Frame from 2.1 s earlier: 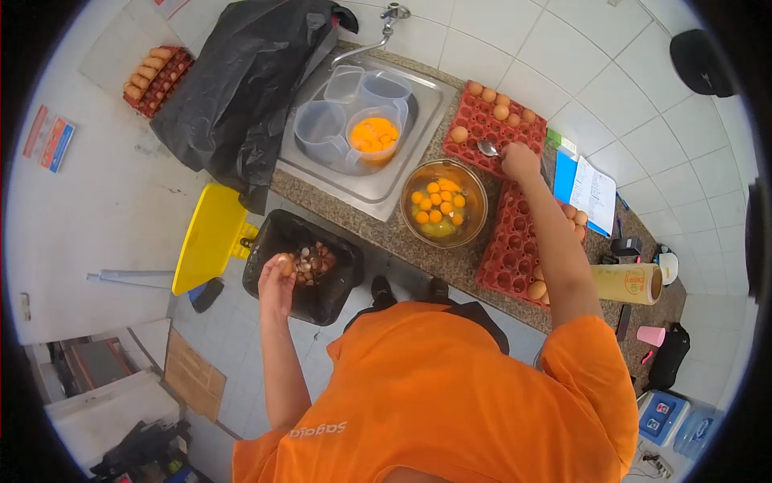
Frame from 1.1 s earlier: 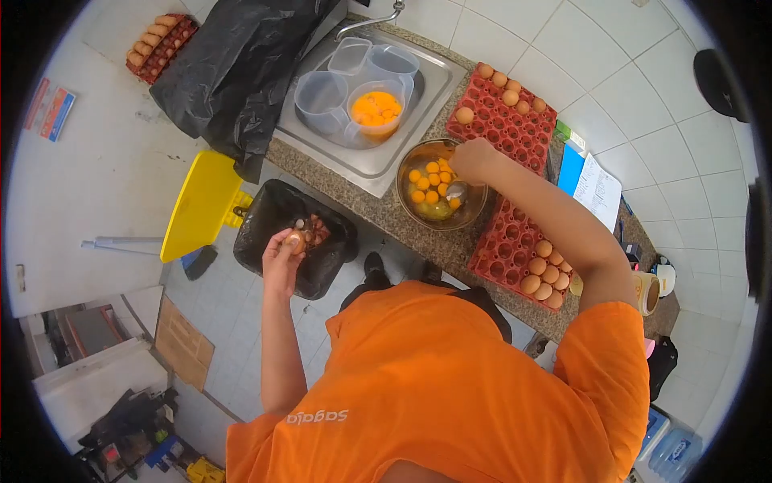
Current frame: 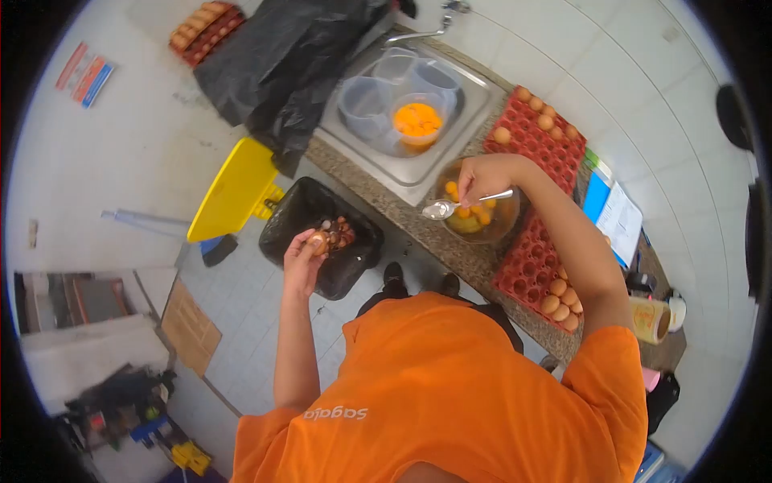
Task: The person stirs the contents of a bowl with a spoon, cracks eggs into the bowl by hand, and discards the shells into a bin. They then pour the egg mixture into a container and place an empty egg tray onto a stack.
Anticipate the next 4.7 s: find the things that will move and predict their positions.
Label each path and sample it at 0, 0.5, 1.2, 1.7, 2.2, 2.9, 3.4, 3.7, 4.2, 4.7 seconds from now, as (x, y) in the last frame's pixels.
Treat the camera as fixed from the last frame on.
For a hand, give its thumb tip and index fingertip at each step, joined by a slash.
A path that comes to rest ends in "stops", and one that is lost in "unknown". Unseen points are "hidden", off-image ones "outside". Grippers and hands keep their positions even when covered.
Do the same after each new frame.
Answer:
metal spoon: (468, 202) (497, 181) (528, 159) (544, 170) stops
brown egg: (316, 243) (255, 270) (310, 227) (485, 189) (491, 191) (490, 189) (468, 193) hidden hidden hidden
brown egg: hidden hidden hidden hidden hidden hidden hidden (300, 215) (484, 233) (479, 204)
brown egg: hidden hidden hidden (585, 241) (585, 241) (585, 241) (585, 241) (564, 239) (515, 235) (516, 202)
left hand: (316, 239)/(314, 229) (251, 269)/(249, 267) (307, 230)/(306, 218) (480, 188)/(483, 175) (488, 192)/(490, 186) (480, 186)/(482, 185) (466, 167)/(476, 180) (319, 206)/(318, 207) (494, 213)/(499, 211) (486, 197)/(494, 187)
right hand: (467, 207)/(467, 208) (311, 243)/(312, 242) (526, 166)/(529, 167) (503, 194)/(505, 175) (495, 197)/(495, 186) (499, 197)/(497, 187) (508, 196)/(520, 184) (576, 236)/(587, 237) (500, 248)/(504, 222) (511, 207)/(519, 189)

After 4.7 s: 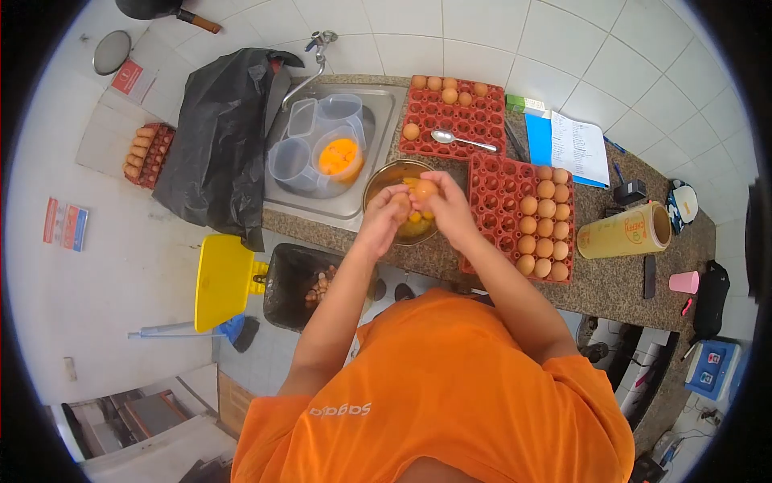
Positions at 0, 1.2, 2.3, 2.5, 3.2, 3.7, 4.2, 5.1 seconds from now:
brown egg: (399, 208) hidden hidden (399, 198) (399, 200) (375, 225) (348, 251) (386, 205)
brown egg: (425, 191) (364, 222) hidden hidden hidden hidden hidden hidden
brown egg: (544, 173) (544, 173) (412, 197) (426, 186) (419, 200) (324, 254) hidden hidden
brown egg: (561, 175) (561, 175) (561, 175) (561, 175) (561, 175) (561, 175) (550, 157) (410, 202)
left hand: (401, 199)/(408, 186) (345, 215)/(356, 208) (392, 179)/(414, 175) (399, 193)/(406, 179) (403, 206)/(402, 194) (338, 260)/(323, 238) (341, 241)/(351, 232) (400, 208)/(402, 194)
right hand: (422, 198)/(423, 177) (447, 179)/(455, 172) (421, 201)/(426, 177) (429, 187)/(426, 178) (425, 208)/(420, 189) (494, 168)/(507, 155) (538, 156)/(547, 155) (416, 206)/(418, 195)

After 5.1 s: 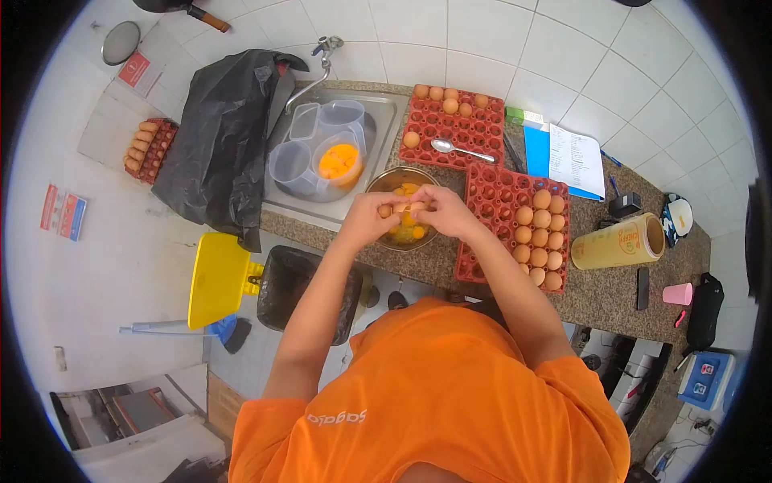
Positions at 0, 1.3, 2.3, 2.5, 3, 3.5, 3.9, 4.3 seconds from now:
brown egg: (385, 210) (390, 208) (387, 206) (380, 208) (317, 261) (325, 249) (390, 212) (384, 208)
brown egg: (542, 198) (404, 201) (412, 206) (410, 207) (309, 245) hidden hidden hidden
brown egg: (556, 204) (556, 204) (556, 204) (556, 204) (556, 204) (538, 187) (408, 203) (408, 204)
left hand: (398, 214)/(400, 200) (375, 186)/(399, 184) (403, 214)/(403, 201) (396, 216)/(397, 204) (295, 246)/(315, 229) (311, 237)/(321, 232) (369, 187)/(396, 188) (404, 214)/(405, 193)
right hand: (414, 213)/(416, 201) (409, 207)/(409, 186) (416, 217)/(413, 200) (424, 215)/(416, 194) (481, 181)/(497, 164) (535, 190)/(540, 178) (408, 214)/(415, 193) (416, 199)/(413, 194)

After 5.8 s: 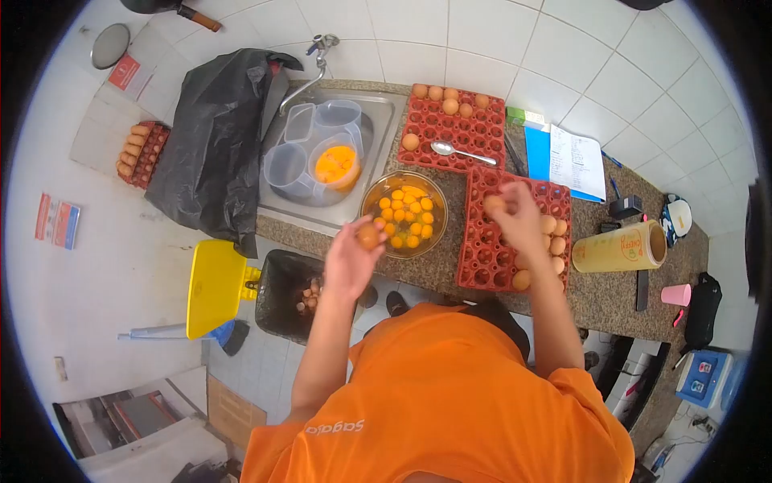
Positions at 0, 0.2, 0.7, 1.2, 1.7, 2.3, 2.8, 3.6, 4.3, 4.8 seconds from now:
brown egg: (368, 237) (395, 215) (384, 217) (373, 214) (364, 253) (315, 281) (402, 218) (389, 216) (353, 249) (298, 298)
brown egg: (495, 205) (415, 208) (406, 214) (406, 211) (380, 227) hidden hidden hidden hidden hidden
brown egg: (546, 223) (546, 223) (546, 223) (546, 223) (546, 223) (487, 216) (415, 209) (410, 216) (362, 226) hidden
left hand: (344, 223)/(371, 219) (374, 195)/(402, 193) (397, 222)/(405, 200) (390, 213)/(388, 209) (359, 230)/(371, 232) (301, 267)/(315, 266) (393, 195)/(411, 189) (401, 224)/(403, 212) (352, 231)/(367, 219) (288, 286)/(293, 284)
right hand: (491, 207)/(503, 192) (422, 216)/(428, 191) (409, 209)/(410, 207) (411, 218)/(412, 202) (374, 243)/(376, 222) (539, 222)/(552, 210) (417, 221)/(421, 198) (416, 228)/(411, 213) (406, 236)/(410, 200) (558, 222)/(565, 213)

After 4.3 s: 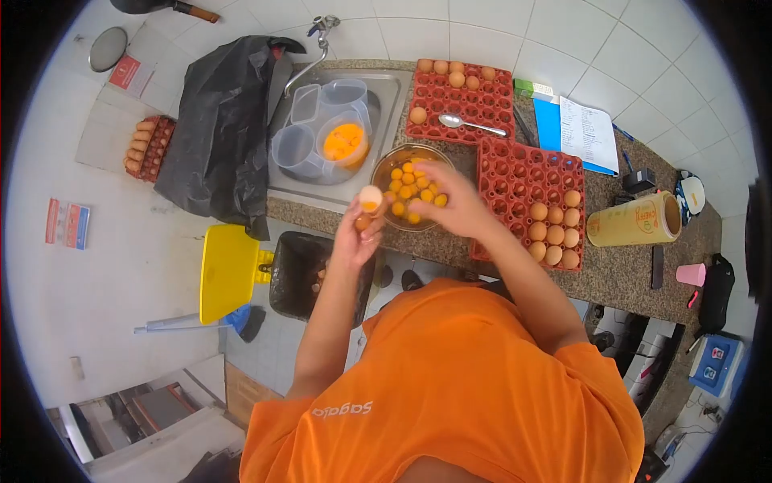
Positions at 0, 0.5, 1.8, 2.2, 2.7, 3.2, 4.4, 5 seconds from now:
metal spoon: (470, 126) (470, 126) (470, 126) (470, 126) (470, 126) (468, 123) hidden (425, 197)
brown egg: (363, 222) (310, 276) (396, 186) (386, 181) (330, 238) hidden hidden hidden
brown egg: (573, 198) (571, 198) (419, 187) (429, 172) (326, 221) hidden hidden hidden
left hand: (361, 204)/(376, 192) (299, 265)/(305, 263) (408, 192)/(417, 175) (409, 179)/(410, 172) (311, 220)/(330, 205) (298, 287)/(300, 296) (306, 288)/(313, 293) (306, 297)/(312, 301)
right hand: (416, 206)/(418, 169) (571, 193)/(578, 184) (423, 184)/(422, 184) (431, 182)/(429, 161) (446, 152)/(449, 138) (475, 135)/(479, 126) (431, 172)/(435, 171) (432, 190)/(431, 192)

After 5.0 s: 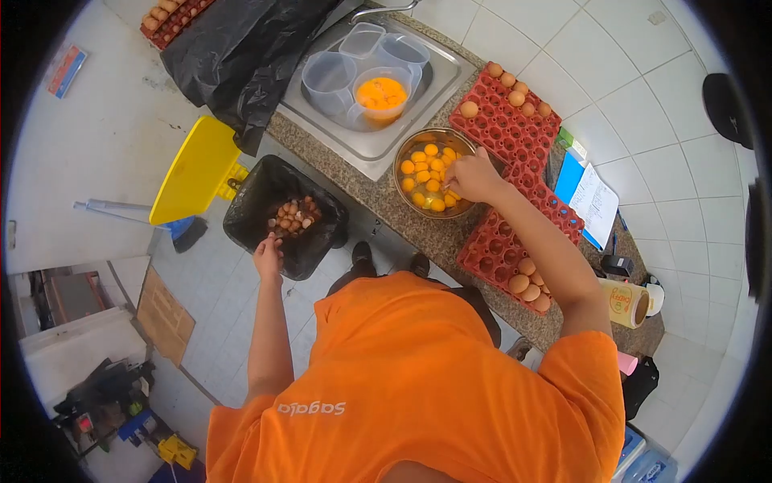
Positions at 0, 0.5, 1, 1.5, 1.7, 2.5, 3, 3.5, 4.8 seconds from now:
metal spoon: (444, 187) (442, 172) (432, 185) (444, 156) (436, 163) (435, 174) (438, 167) (433, 164) (447, 177)
left hand: (271, 232)/(276, 239) (274, 226)/(279, 230) (276, 226)/(281, 231) (277, 226)/(281, 231) (277, 226)/(282, 230) (278, 225)/(283, 230) (278, 227)/(283, 232) (285, 211)/(292, 213) (408, 174)/(417, 167)
right hand: (455, 184)/(451, 185) (456, 174)/(456, 176) (447, 182)/(445, 181) (459, 160)/(458, 157) (452, 168)/(449, 165) (447, 174)/(448, 175) (450, 168)/(451, 168) (445, 164)/(449, 163) (460, 178)/(462, 177)

